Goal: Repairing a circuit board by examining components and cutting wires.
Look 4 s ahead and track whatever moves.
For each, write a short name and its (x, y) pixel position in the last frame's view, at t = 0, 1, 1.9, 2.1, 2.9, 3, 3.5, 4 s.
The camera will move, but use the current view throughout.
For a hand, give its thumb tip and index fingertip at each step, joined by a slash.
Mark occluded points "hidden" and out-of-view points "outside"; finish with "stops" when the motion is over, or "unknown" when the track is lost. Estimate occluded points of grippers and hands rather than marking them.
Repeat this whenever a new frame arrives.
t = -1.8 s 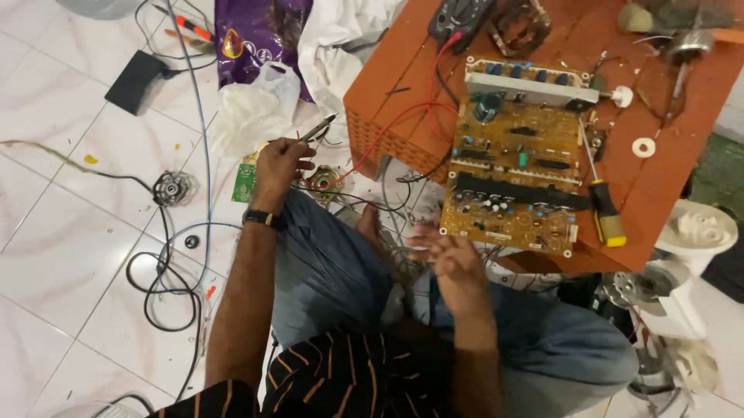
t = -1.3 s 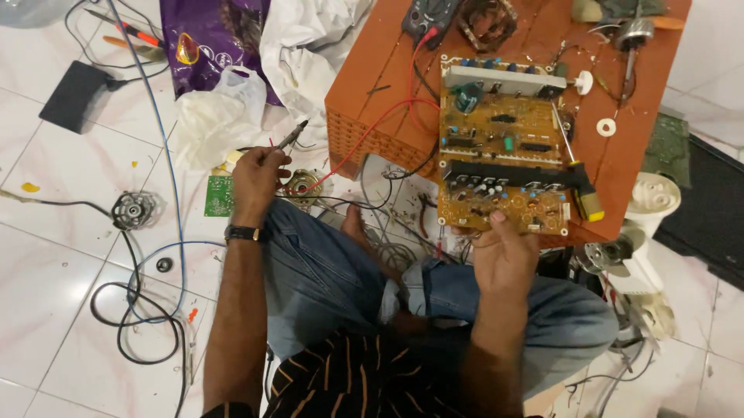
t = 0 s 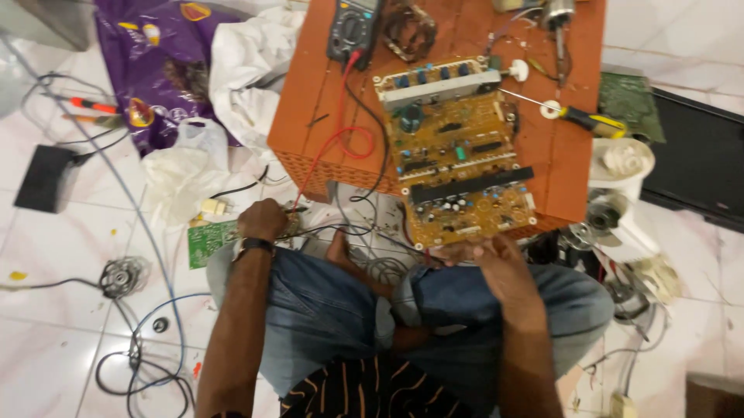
yellow and black screwdriver: (572, 115) (572, 115) (572, 115) (572, 115) (572, 115) (572, 115) (610, 124) (611, 159)
left hand: (278, 212)/(274, 214) (281, 217)/(276, 220) (289, 217)/(277, 221) (293, 216)/(281, 219) (261, 224)/(251, 217) (254, 247)/(232, 237) (260, 281)/(225, 304) (262, 284)/(230, 303)
right hand: (478, 246)/(466, 236) (436, 258)/(438, 248) (439, 259)/(443, 247) (442, 259)/(442, 246) (600, 179)/(613, 179) (602, 149)/(625, 135) (595, 126)/(603, 117) (581, 157)/(593, 151)

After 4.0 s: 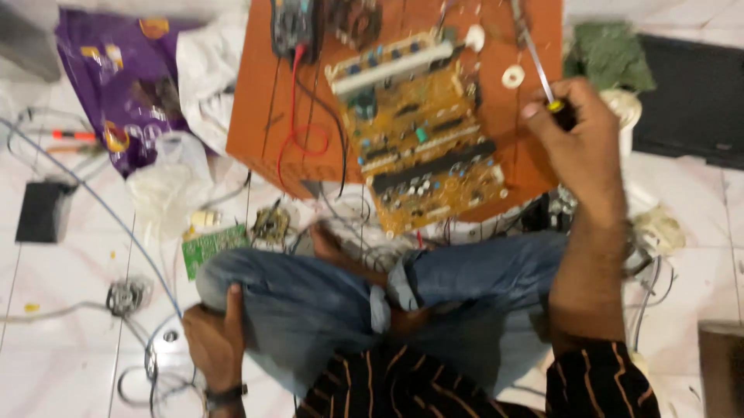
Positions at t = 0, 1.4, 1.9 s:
yellow and black screwdriver: (557, 107) (437, 237) (434, 240)
green circuit board: (215, 248) (213, 255) (186, 258)
left hand: (237, 293)/(211, 317) (195, 277)/(196, 288) (176, 280)/(182, 282)
right hand: (527, 110)/(539, 100) (419, 249)/(427, 238) (418, 251)/(425, 239)

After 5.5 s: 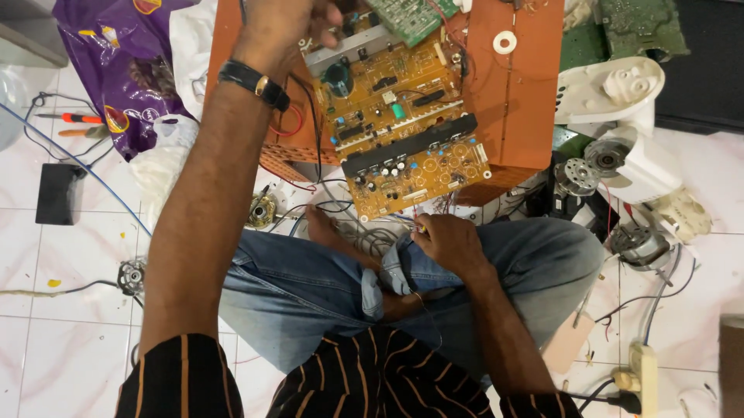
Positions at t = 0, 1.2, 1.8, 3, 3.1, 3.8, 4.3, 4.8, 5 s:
yellow and black screwdriver: (420, 228) (418, 225) (420, 222) (554, 126) (529, 116) (538, 136) (512, 101) stops
green circuit board: (409, 14) (357, 2) stops
small metal connector with thin wires: hidden hidden (344, 151) (330, 153) (330, 157) (328, 167) (320, 168) stops
left hand: outside (398, 88)/(394, 98) (325, 132)/(350, 135) (338, 160)/(343, 142) (337, 163)/(342, 146) (332, 170)/(336, 157) (325, 170)/(333, 162) (325, 167)/(333, 156) (326, 170)/(331, 153)
right hand: (412, 237)/(419, 221) (414, 233)/(421, 223) (412, 228)/(421, 222) (537, 132)/(546, 102) (523, 126)/(524, 96) (543, 151)/(563, 148) (435, 251)/(445, 240) (402, 215)/(406, 207) (390, 178)/(393, 167)

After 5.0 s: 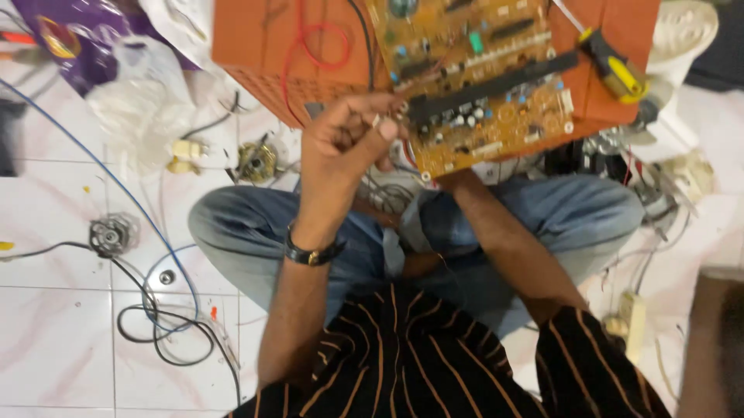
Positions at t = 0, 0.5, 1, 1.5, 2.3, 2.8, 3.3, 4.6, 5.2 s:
small metal connector with thin wires: (378, 121) (387, 113) (348, 96) (374, 103) (392, 110) (394, 106) (393, 85) stops
red-handled cutting pliers: hidden hidden hidden (452, 266) (539, 265) (492, 215) (435, 151) (471, 101) (471, 94)
left hand: (390, 127)/(393, 104) (394, 120)/(398, 101) (361, 105)/(349, 86) (380, 115)/(371, 92) (399, 122)/(395, 97) (396, 114)/(400, 93) (395, 102)/(389, 69) (386, 91)/(389, 66) (387, 90)/(390, 65)
right hand: (413, 132)/(415, 119) (404, 134)/(405, 117) (423, 154)/(427, 130) (470, 242)/(455, 236) (563, 258)/(522, 217) (513, 234)/(461, 192) (436, 168)/(406, 141) (469, 115)/(444, 126) (477, 103)/(448, 113)

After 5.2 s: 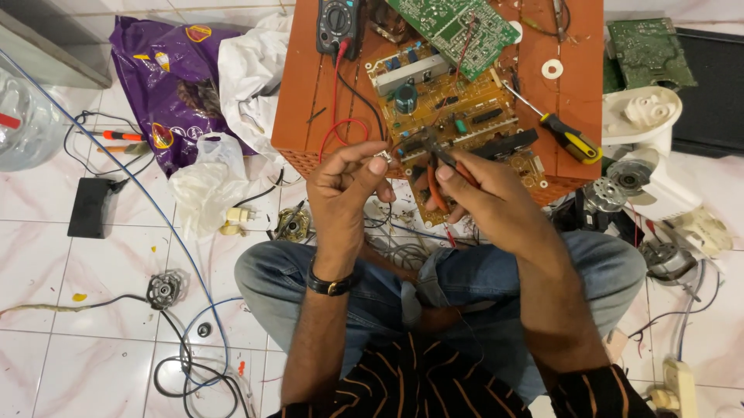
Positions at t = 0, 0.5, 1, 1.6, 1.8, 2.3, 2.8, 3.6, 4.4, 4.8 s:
small metal connector with thin wires: (382, 157) (380, 156) (377, 154) (381, 155) (381, 155) (380, 155) (358, 157) hidden hidden hidden
red-handled cutting pliers: (441, 164) (449, 146) (448, 141) (447, 134) (446, 133) (446, 132) (471, 157) (489, 241) (495, 309) (497, 346)
left hand: (379, 162)/(382, 147) (374, 160)/(377, 144) (367, 154)/(380, 141) (371, 156)/(382, 140) (371, 156)/(381, 141) (382, 161)/(383, 142) (360, 163)/(360, 143) outside (500, 35)/(508, 23) (501, 2)/outside
right hand: (443, 169)/(428, 178) (451, 150)/(430, 150) (448, 149)/(432, 153) (447, 140)/(442, 165) (447, 140)/(443, 167) (445, 137)/(449, 172) (465, 181)/(455, 183) (483, 248)/(484, 242) (500, 364)/(496, 333) (519, 309)/(517, 293)

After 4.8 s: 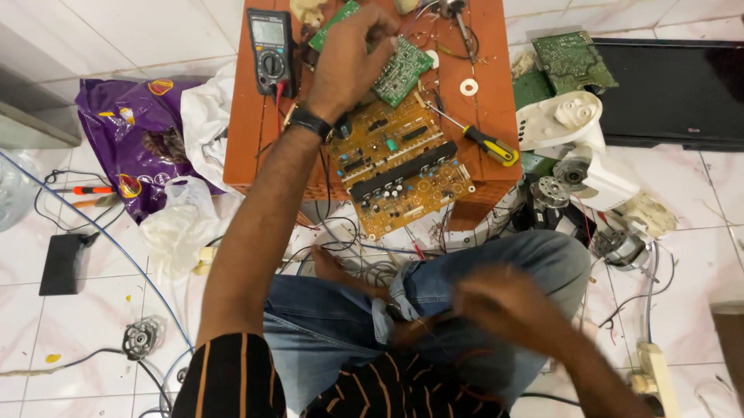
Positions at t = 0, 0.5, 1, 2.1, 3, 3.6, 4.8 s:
green circuit board: (374, 55) (374, 55) (374, 55) (384, 56) (387, 61) (380, 59) (398, 98)
left hand: (395, 41)/(389, 31) (390, 32)/(386, 29) (379, 28)/(376, 28) (373, 22)/(370, 16) (386, 15)/(383, 4) (342, 4)/(345, 16) (398, 167)/(397, 156)
right hand: (461, 309)/(459, 295) (387, 30)/(393, 26) (391, 33)/(402, 35) (412, 18)/(413, 26) (411, 14)/(410, 25) (441, 12)/(434, 26) (425, 184)/(424, 171)

